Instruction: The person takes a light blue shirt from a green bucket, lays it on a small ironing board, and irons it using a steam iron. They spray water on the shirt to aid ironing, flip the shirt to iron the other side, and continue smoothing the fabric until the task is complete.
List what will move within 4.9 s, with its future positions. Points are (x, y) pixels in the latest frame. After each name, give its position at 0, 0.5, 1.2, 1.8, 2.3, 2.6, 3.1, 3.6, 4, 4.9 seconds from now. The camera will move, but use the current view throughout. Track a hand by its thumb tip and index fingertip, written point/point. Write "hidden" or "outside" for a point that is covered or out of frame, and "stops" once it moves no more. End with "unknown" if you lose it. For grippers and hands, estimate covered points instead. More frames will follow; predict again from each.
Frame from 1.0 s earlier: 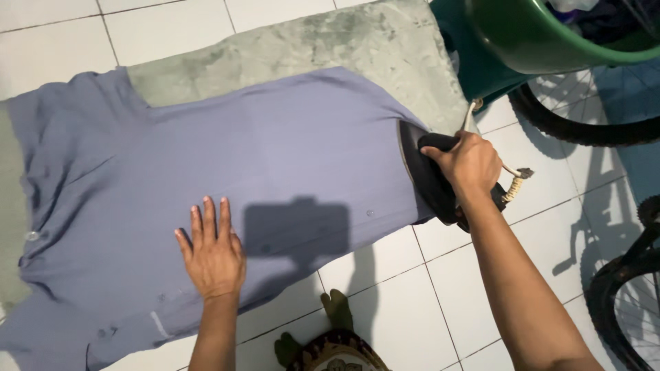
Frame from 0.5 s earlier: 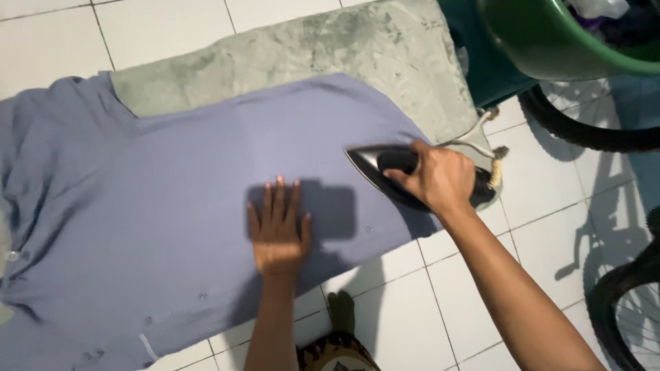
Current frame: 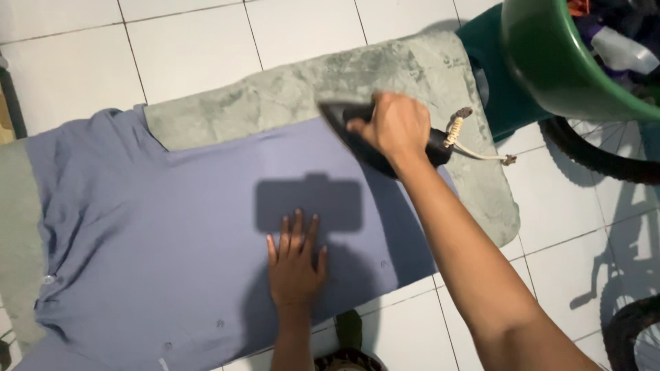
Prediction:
black clothes iron: (382, 134) (348, 164) (430, 188) (449, 245) (423, 235) (391, 182) (388, 136) (298, 158) (329, 149) (447, 235)
right hand: (351, 128)/(377, 113) (319, 172)/(336, 147) (404, 172)/(439, 168) (421, 238)/(452, 226) (392, 241)/(418, 216) (362, 179)/(389, 168) (358, 125)/(389, 113) (267, 174)/(283, 149) (302, 136)/(328, 126) (420, 224)/(451, 215)

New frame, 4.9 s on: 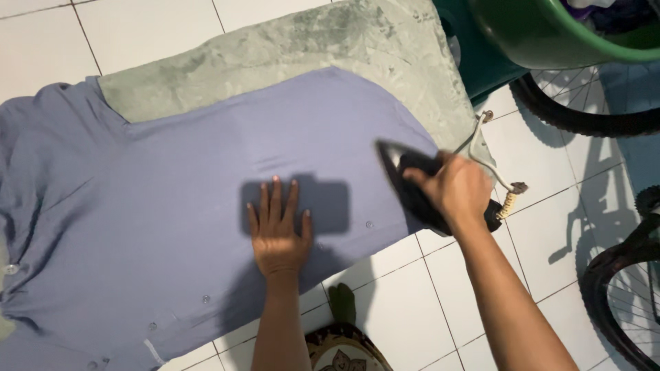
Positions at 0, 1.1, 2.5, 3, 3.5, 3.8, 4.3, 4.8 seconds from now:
black clothes iron: (433, 190) (431, 158) (435, 170) (356, 100) (290, 162) (227, 127) (171, 136) (219, 203)
left hand: (304, 211)/(294, 181) (308, 211)/(297, 181) (303, 209)/(291, 180) (300, 211)/(287, 180) (244, 210)/(205, 192) (193, 220)/(155, 202) (122, 245)/(76, 231) (123, 245)/(76, 231)
right hand: (406, 181)/(436, 170) (414, 135)/(448, 139) (406, 162)/(436, 146) (326, 98)/(356, 73) (270, 196)/(279, 165) (200, 149)/(213, 117) (138, 152)/(153, 122) (206, 245)/(210, 216)

